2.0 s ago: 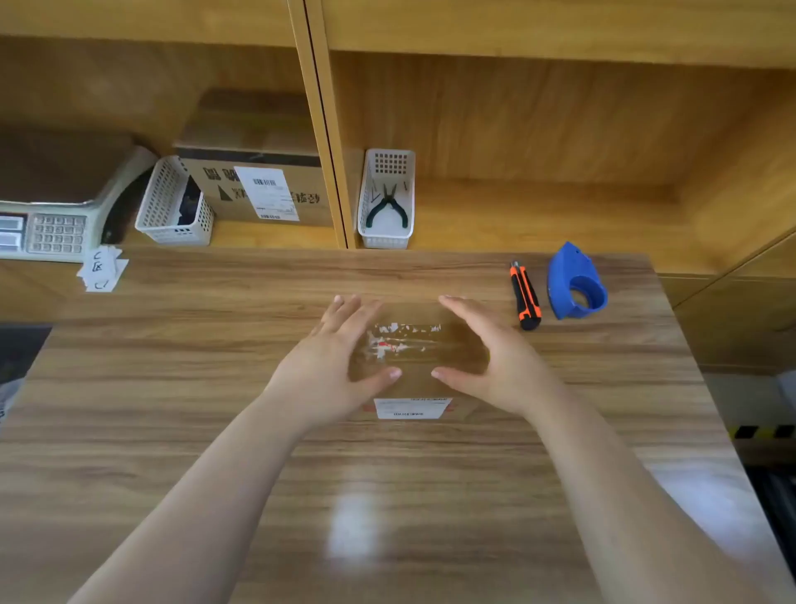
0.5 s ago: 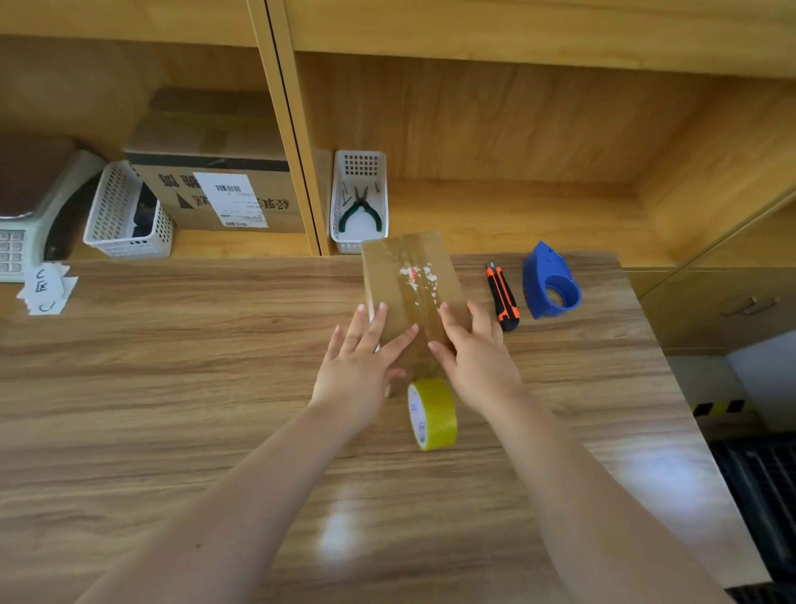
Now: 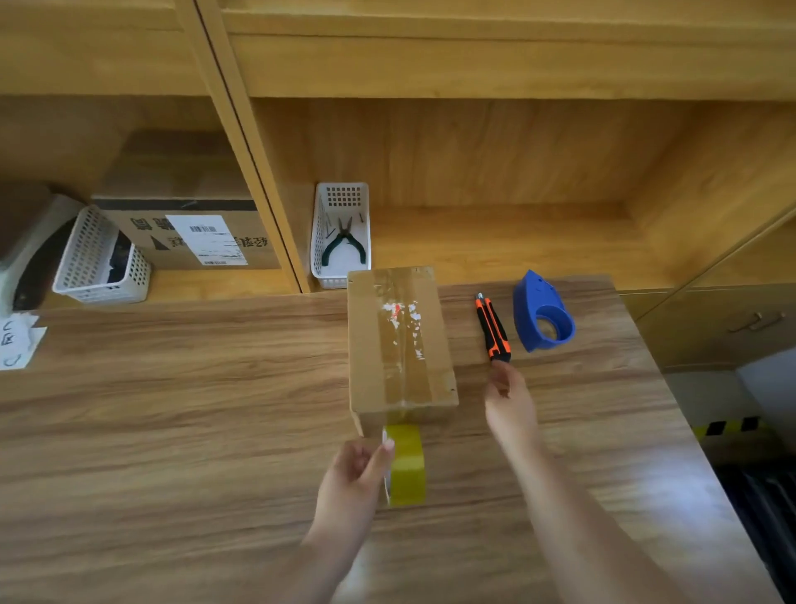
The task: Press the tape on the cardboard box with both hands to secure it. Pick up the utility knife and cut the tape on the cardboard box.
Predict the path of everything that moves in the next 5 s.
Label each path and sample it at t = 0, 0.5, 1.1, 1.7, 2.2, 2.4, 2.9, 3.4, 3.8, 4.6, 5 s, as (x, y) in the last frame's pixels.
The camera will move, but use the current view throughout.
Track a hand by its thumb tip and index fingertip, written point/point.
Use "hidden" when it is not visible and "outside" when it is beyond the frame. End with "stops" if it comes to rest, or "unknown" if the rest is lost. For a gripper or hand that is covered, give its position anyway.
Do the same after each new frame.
yellow tape roll: (404, 465) (407, 462) (408, 458) (414, 490) (411, 494) (412, 498) (411, 505) (413, 504) (413, 502) (365, 505) (362, 518)
orange and black utility knife: (493, 329) (492, 326) (493, 332) (508, 392) (484, 431) (493, 449) (483, 452) (476, 437) (476, 428) (473, 488) (466, 511)
left hand: (393, 443)/(382, 459) (406, 451)/(402, 461) (407, 439)/(409, 454) (411, 464)/(415, 476) (411, 465)/(413, 476) (415, 478)/(415, 476) (419, 490)/(417, 483) (421, 488)/(419, 481) (420, 486)/(415, 477) (382, 541)/(391, 520) (359, 563)/(387, 524)
right hand: (488, 382)/(495, 360) (491, 350)/(504, 347) (493, 355)/(484, 349) (514, 411)/(494, 406) (491, 426)/(479, 432) (495, 446)/(489, 446) (484, 461)/(527, 458) (482, 439)/(509, 430) (484, 426)/(508, 419) (491, 503)/(489, 481) (478, 524)/(482, 514)

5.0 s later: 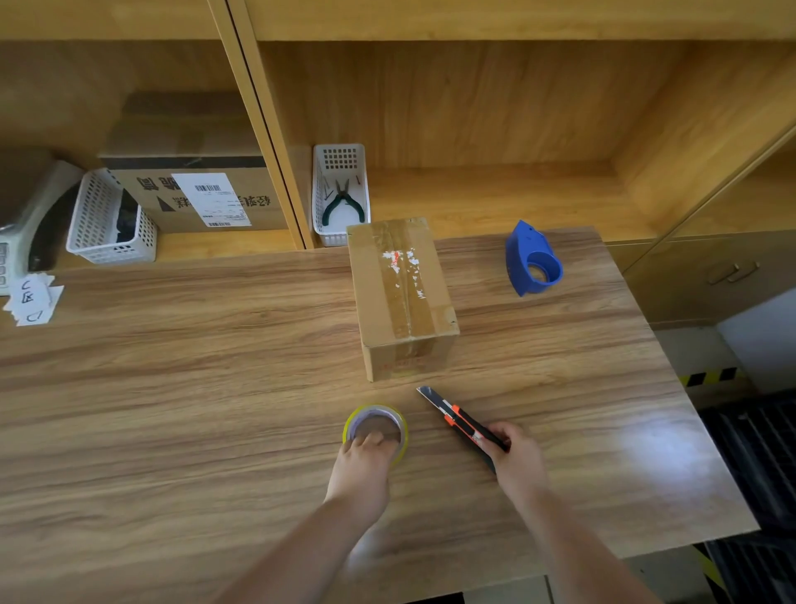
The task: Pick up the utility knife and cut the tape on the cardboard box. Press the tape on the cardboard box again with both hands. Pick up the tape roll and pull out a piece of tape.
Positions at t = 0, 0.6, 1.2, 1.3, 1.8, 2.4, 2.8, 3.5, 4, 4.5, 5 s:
yellow tape roll: (374, 435) (380, 432) (377, 438) (377, 438) (377, 438) (377, 438) (377, 438) (377, 438) (377, 432) (384, 426) (412, 417)
left hand: (373, 471)/(396, 442) (391, 465)/(388, 442) (417, 349)/(395, 285) (422, 349)/(403, 290) (410, 343)/(406, 289) (410, 355)/(400, 301) (407, 349)/(404, 294) (397, 389)/(357, 324) (398, 460)/(403, 391) (412, 449)/(412, 384) (426, 435)/(410, 375)
right hand: (477, 439)/(480, 431) (475, 440)/(479, 424) (425, 360)/(438, 293) (419, 352)/(424, 293) (414, 341)/(423, 306) (423, 354)/(426, 304) (424, 355)/(427, 307) (440, 388)/(454, 326) (384, 482)/(399, 406) (405, 450)/(405, 416) (422, 426)/(420, 402)

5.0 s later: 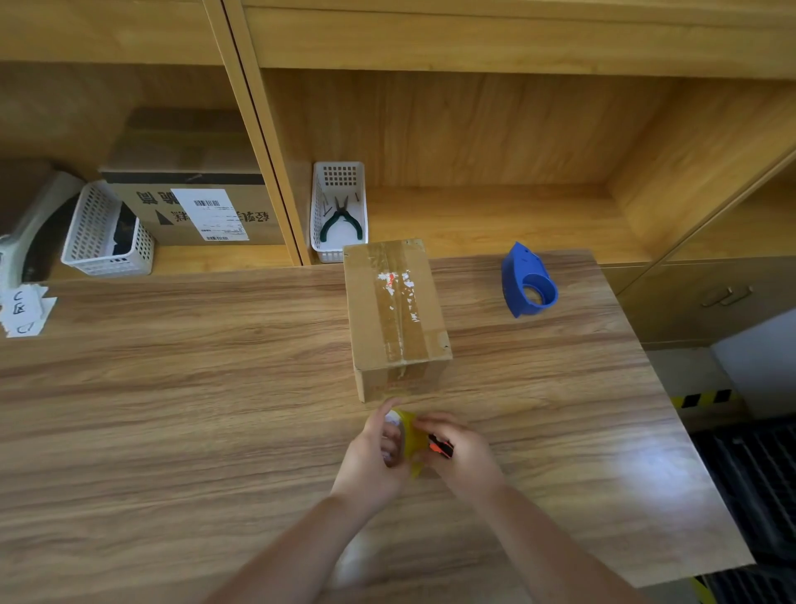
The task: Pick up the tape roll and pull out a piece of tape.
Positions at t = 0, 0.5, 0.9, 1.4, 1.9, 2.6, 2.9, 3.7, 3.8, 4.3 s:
yellow tape roll: (404, 442) (401, 448) (392, 450) (411, 440) (416, 449) (429, 424) (428, 413) (417, 369) (420, 365) (432, 382)
left hand: (417, 461)/(403, 398) (411, 472)/(401, 406) (412, 483)/(390, 400) (428, 466)/(405, 404) (446, 448)/(414, 399) (448, 426)/(436, 398) (445, 418)/(430, 357) (420, 322)/(417, 313) (423, 312)/(418, 317) (428, 300)/(431, 311)
right hand: (414, 451)/(413, 426) (406, 429)/(405, 428) (399, 423)/(399, 429) (420, 417)/(416, 421) (430, 379)/(428, 389) (442, 307)/(430, 304) (446, 283)/(455, 229) (433, 303)/(423, 229) (435, 301)/(436, 222) (470, 306)/(473, 291)

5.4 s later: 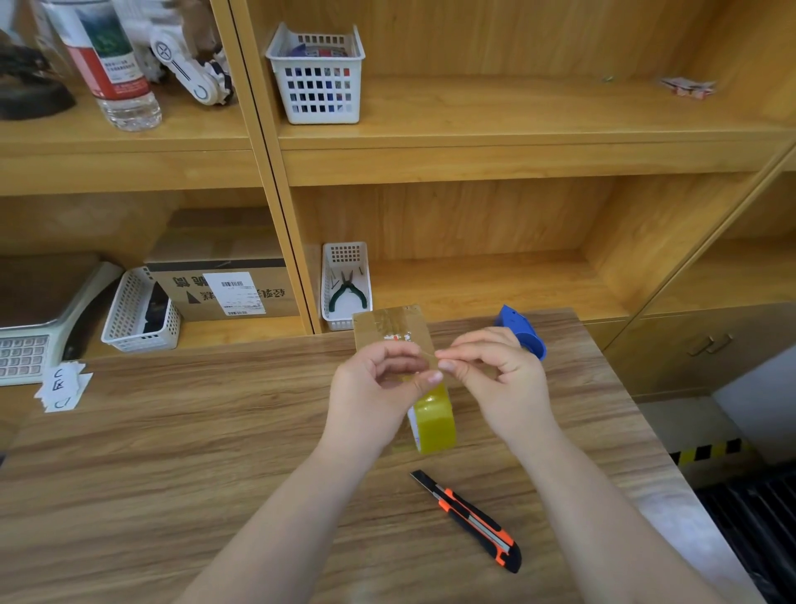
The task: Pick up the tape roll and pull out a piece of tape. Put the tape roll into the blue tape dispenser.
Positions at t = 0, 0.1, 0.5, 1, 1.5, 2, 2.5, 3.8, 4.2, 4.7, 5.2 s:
yellow tape roll: (432, 418) (428, 416) (419, 420) (428, 414) (427, 399) (429, 386) (428, 391) (510, 338) (555, 321) (573, 311) (570, 328)
left hand: (440, 377)/(418, 340) (439, 372)/(411, 318) (430, 361)/(428, 359) (430, 376)/(412, 336) (447, 394)/(433, 358) (446, 402)/(407, 323) (441, 436)/(405, 320) (548, 376)/(482, 278) (585, 349)/(537, 302) (596, 329)/(563, 287) (576, 316)/(558, 302)
right hand: (439, 363)/(437, 345) (438, 361)/(436, 347) (436, 363)/(437, 354) (432, 355)/(433, 355) (441, 319)/(441, 322) (454, 307)/(456, 313) (443, 361)/(434, 357) (536, 360)/(529, 301) (588, 338)/(586, 285) (589, 327)/(610, 277) (577, 337)/(603, 303)

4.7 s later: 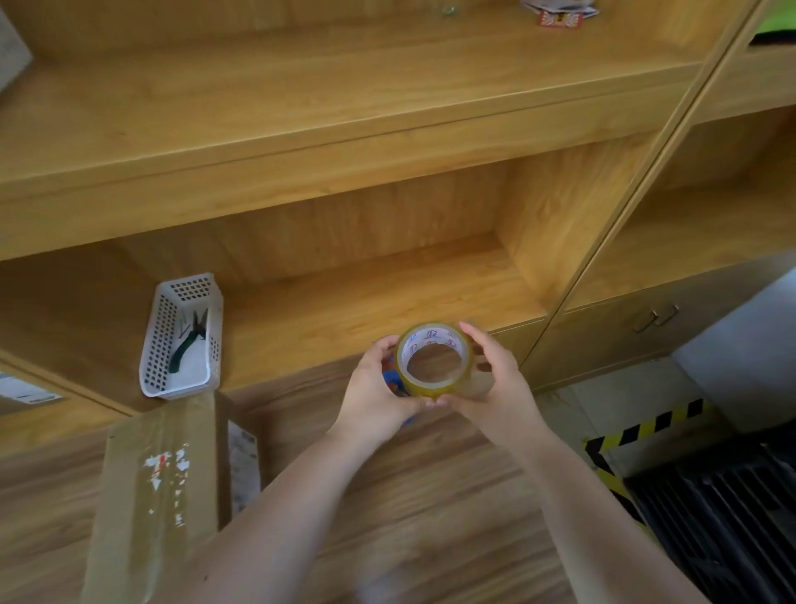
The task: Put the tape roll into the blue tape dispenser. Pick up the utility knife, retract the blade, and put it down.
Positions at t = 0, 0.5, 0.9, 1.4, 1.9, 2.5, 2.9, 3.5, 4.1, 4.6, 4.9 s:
yellow tape roll: (433, 360) (457, 361) (458, 372) stops
orange and black utility knife: outside outside outside outside outside outside outside outside outside (347, 572) (351, 526)
left hand: (440, 404)/(405, 339) (446, 359)/(432, 334) (432, 333)/(426, 339) (415, 339)/(428, 346) (379, 381)/(388, 374) (267, 573)/(276, 547) outside outside outside (318, 542)/(331, 531) (324, 496)/(337, 484)
right hand: (431, 402)/(459, 322) (453, 384)/(485, 331) (451, 393)/(485, 347) (445, 395)/(470, 352) (419, 421)/(427, 395) (343, 597)/(347, 562) outside outside outside (319, 549)/(323, 594) (333, 515)/(326, 565)

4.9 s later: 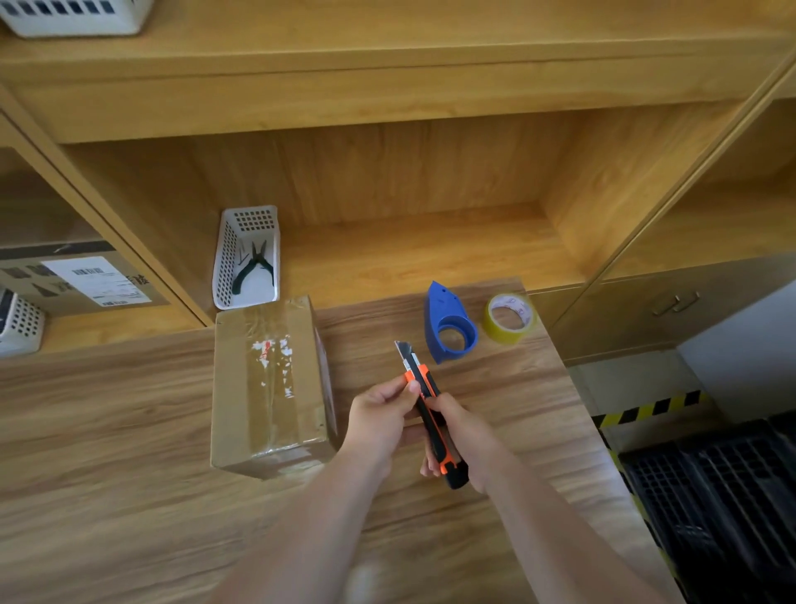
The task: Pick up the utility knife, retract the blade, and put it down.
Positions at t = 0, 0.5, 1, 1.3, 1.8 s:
orange and black utility knife: (433, 417) (415, 381) (410, 339) (403, 342) (402, 339)
left hand: (416, 387)/(427, 379) (397, 343)/(396, 342) (400, 307)/(399, 304) (406, 342)/(400, 328) (401, 350)/(406, 330)
right hand: (424, 402)/(415, 443) (419, 397)/(403, 395) (423, 381)/(420, 371) (415, 373)/(413, 366) (410, 367)/(404, 350)

